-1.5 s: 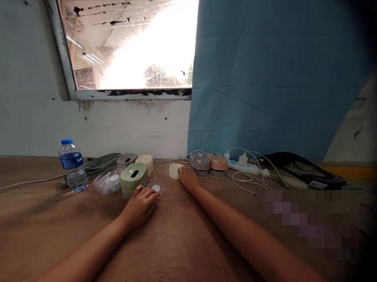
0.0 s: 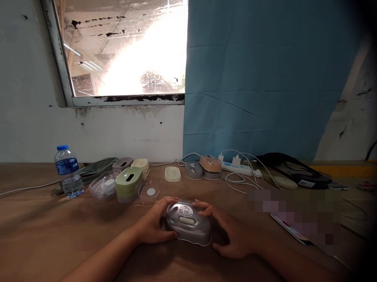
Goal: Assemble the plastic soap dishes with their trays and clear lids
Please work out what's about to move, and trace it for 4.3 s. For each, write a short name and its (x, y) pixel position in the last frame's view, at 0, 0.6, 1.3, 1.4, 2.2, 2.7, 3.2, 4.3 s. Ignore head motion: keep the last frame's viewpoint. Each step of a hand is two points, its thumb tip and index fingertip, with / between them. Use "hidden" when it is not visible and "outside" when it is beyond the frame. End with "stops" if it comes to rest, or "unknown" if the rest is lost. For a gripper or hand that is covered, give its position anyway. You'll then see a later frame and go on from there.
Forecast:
grey soap dish: (188, 224) (190, 224) (190, 221) (193, 222) (208, 232) (208, 232) (208, 232) (199, 226)
clear lid with round sticker: (187, 215) (189, 215) (197, 199) (202, 191) (208, 195) (159, 178) (152, 188) (150, 189)
left hand: (174, 237)/(178, 203) (178, 241)/(176, 198) (182, 239)/(175, 196) (187, 245)/(177, 198) (193, 208)/(195, 210) (162, 183)/(164, 186) (152, 195)/(156, 197) (188, 258)/(190, 203)
right hand: (217, 245)/(202, 218) (207, 244)/(194, 205) (212, 214)/(202, 193) (217, 200)/(207, 189) (219, 192)/(217, 191) (216, 197)/(215, 195) (216, 204)/(212, 208) (215, 247)/(197, 205)

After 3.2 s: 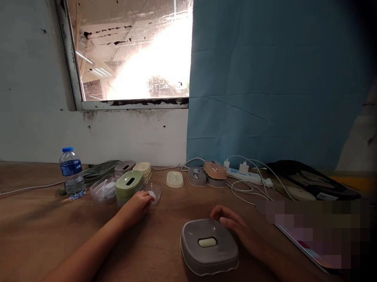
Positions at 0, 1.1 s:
grey soap dish: (209, 247) (199, 239)
left hand: (151, 200)/(155, 203) (185, 275)/(189, 212)
right hand: (218, 215)/(214, 219) (215, 265)/(197, 215)

